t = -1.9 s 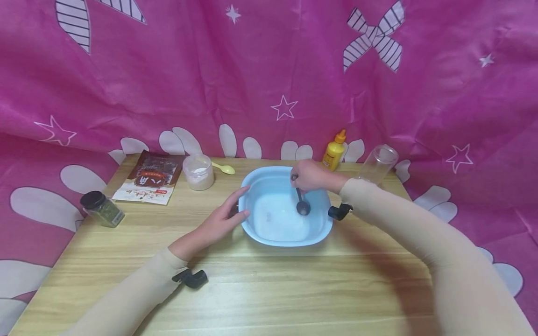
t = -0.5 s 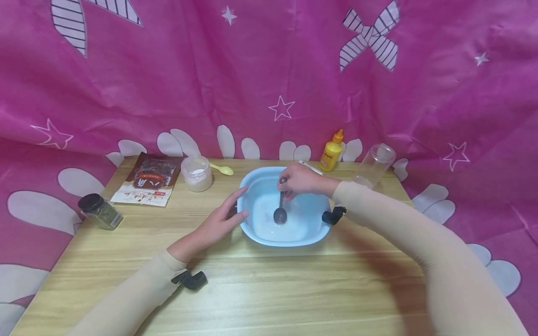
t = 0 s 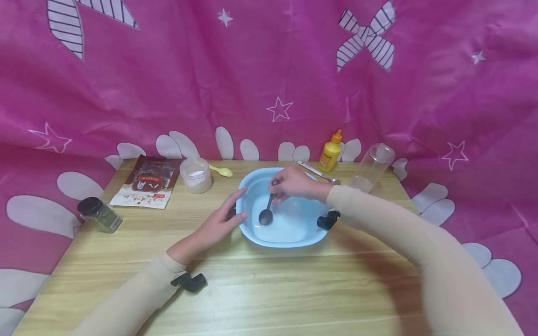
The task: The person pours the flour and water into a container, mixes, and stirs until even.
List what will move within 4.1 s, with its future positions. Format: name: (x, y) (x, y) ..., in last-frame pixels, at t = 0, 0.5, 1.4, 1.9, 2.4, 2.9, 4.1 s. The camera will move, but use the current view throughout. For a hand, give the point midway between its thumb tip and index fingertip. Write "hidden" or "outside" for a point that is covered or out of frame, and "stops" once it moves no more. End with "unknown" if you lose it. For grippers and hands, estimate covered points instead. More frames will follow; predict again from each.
dark metal measuring spoon: (269, 206) (274, 201) (278, 192) (276, 207) (265, 208) (291, 196) (268, 192)
right hand: (265, 190) (270, 185) (272, 181) (269, 190) (262, 193) (278, 187) (264, 183)

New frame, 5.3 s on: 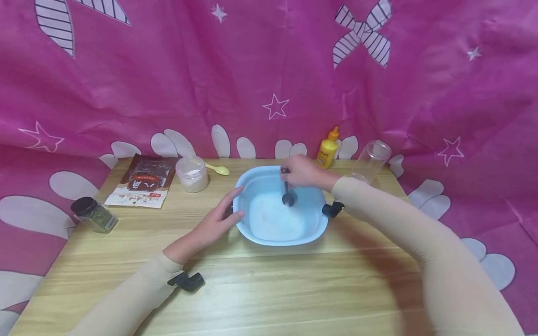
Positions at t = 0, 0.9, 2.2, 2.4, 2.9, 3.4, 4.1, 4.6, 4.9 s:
dark metal measuring spoon: (287, 189) (288, 192) (270, 193) (282, 186) (280, 216) (267, 190) (273, 213) (294, 193) (278, 184)
right hand: (274, 180) (275, 182) (265, 183) (275, 177) (268, 202) (263, 180) (266, 199) (281, 183) (269, 178)

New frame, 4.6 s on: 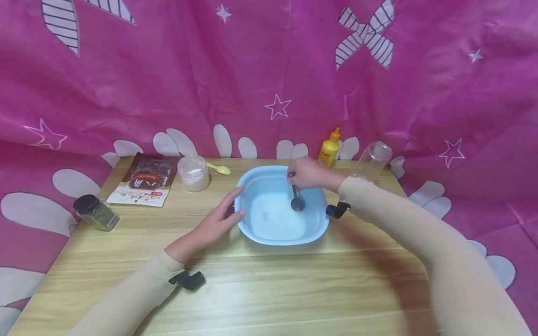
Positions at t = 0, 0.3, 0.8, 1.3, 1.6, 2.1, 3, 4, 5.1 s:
dark metal measuring spoon: (295, 193) (280, 184) (272, 203) (280, 186) (268, 196) (272, 187) (265, 192) (275, 194) (285, 206)
right hand: (282, 183) (271, 178) (267, 193) (272, 177) (263, 186) (267, 176) (264, 181) (270, 181) (276, 191)

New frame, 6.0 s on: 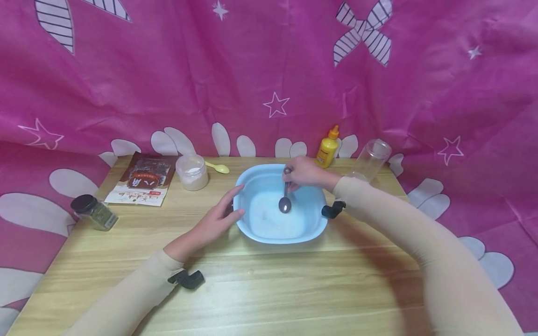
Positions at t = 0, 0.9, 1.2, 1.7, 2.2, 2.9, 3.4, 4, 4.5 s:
dark metal measuring spoon: (286, 193) (292, 208) (265, 211) (282, 185) (275, 210) (288, 193) (285, 193) (301, 193) (320, 191)
right hand: (277, 182) (278, 197) (259, 198) (274, 177) (267, 197) (280, 186) (279, 191) (299, 195) (322, 194)

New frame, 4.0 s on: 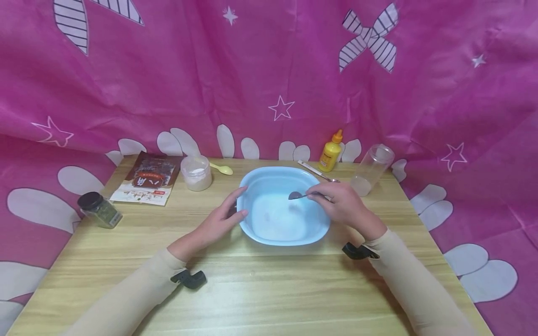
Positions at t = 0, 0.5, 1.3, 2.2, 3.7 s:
dark metal measuring spoon: (304, 195) (323, 194) (348, 190) (352, 197) (344, 207)
right hand: (303, 197) (325, 197) (355, 193) (350, 200) (342, 219)

